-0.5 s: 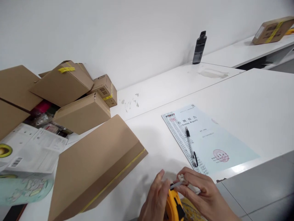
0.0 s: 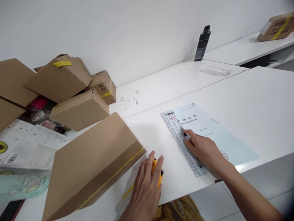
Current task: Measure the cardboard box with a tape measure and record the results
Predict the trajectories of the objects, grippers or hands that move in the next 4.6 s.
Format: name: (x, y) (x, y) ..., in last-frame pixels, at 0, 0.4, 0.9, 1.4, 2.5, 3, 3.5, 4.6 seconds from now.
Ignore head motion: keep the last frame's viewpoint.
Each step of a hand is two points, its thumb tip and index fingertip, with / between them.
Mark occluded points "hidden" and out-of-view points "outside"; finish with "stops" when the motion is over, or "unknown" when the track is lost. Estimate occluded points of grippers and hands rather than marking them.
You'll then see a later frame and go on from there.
yellow tape measure: (156, 172) (154, 162) stops
black and clear pen: (187, 138) (233, 150) (224, 138) (224, 135) (222, 137) (223, 137) stops
left hand: (152, 179)/(162, 157) (185, 177)/(181, 153) (212, 186)/(199, 152) stops
right hand: (184, 137)/(182, 134) (206, 136)/(202, 133) (194, 134)/(194, 138) (192, 136)/(201, 143) (193, 138)/(201, 144) (192, 138)/(201, 144) (193, 137)/(201, 143) (195, 137)/(202, 143)

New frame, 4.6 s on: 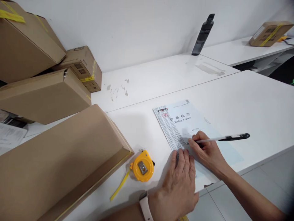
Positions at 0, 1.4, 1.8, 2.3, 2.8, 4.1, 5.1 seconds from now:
yellow tape measure: (142, 167) (142, 167) (142, 167) (142, 167) (152, 180) outside outside
black and clear pen: (219, 139) (220, 138) (220, 138) (198, 151) (182, 169) stops
left hand: (199, 188)/(191, 156) (199, 188)/(192, 156) (199, 188)/(191, 156) (204, 194)/(192, 159) (157, 187)/(145, 162) outside outside
right hand: (188, 139)/(195, 145) (190, 139)/(196, 145) (190, 139)/(197, 146) (195, 136)/(184, 129) (187, 151)/(181, 146) unknown

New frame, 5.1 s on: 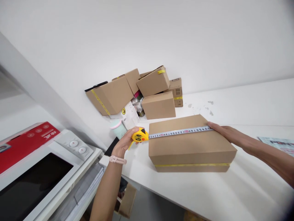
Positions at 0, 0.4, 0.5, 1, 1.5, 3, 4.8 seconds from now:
yellow tape measure: (140, 136) (140, 135) (140, 135) (213, 206) (244, 196) (143, 193) (225, 196)
left hand: (141, 129)/(143, 129) (141, 127)/(144, 128) (141, 127)/(144, 128) outside/(220, 188) (264, 205)/(235, 171) (141, 198)/(134, 170) outside/(221, 179)
right hand: (206, 122)/(204, 135) (204, 122)/(208, 135) (206, 120)/(215, 132) (184, 110)/(199, 115) (182, 115)/(193, 118) (244, 140)/(228, 145) (228, 106)/(207, 101)

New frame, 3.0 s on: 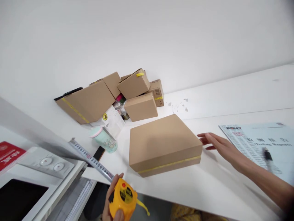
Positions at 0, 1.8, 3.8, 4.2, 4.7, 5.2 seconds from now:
yellow tape measure: (123, 200) (192, 183) (219, 207) (204, 177) (196, 167) (196, 167)
black and clear pen: (269, 161) (269, 161) (269, 161) (273, 171) outside outside
left hand: (117, 206)/(115, 178) (199, 209)/(190, 169) unknown
right hand: (205, 131)/(197, 137) (191, 104)/(176, 101) (236, 181)/(229, 179) (262, 155)/(269, 158) outside (291, 160)/outside

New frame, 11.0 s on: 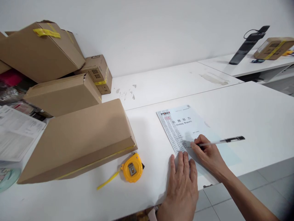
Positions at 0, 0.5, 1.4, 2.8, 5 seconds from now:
yellow tape measure: (132, 169) (132, 169) (136, 166) (5, 158) (136, 186)
black and clear pen: (218, 142) (219, 142) (189, 177) (189, 177) hidden
left hand: (196, 184)/(191, 161) (195, 182)/(191, 161) (143, 177)/(135, 161) outside/(18, 143) outside/(129, 177)
right hand: (190, 143)/(197, 148) (190, 142)/(198, 148) (196, 143)/(191, 137) (111, 117)/(120, 124) (109, 105)/(118, 107)

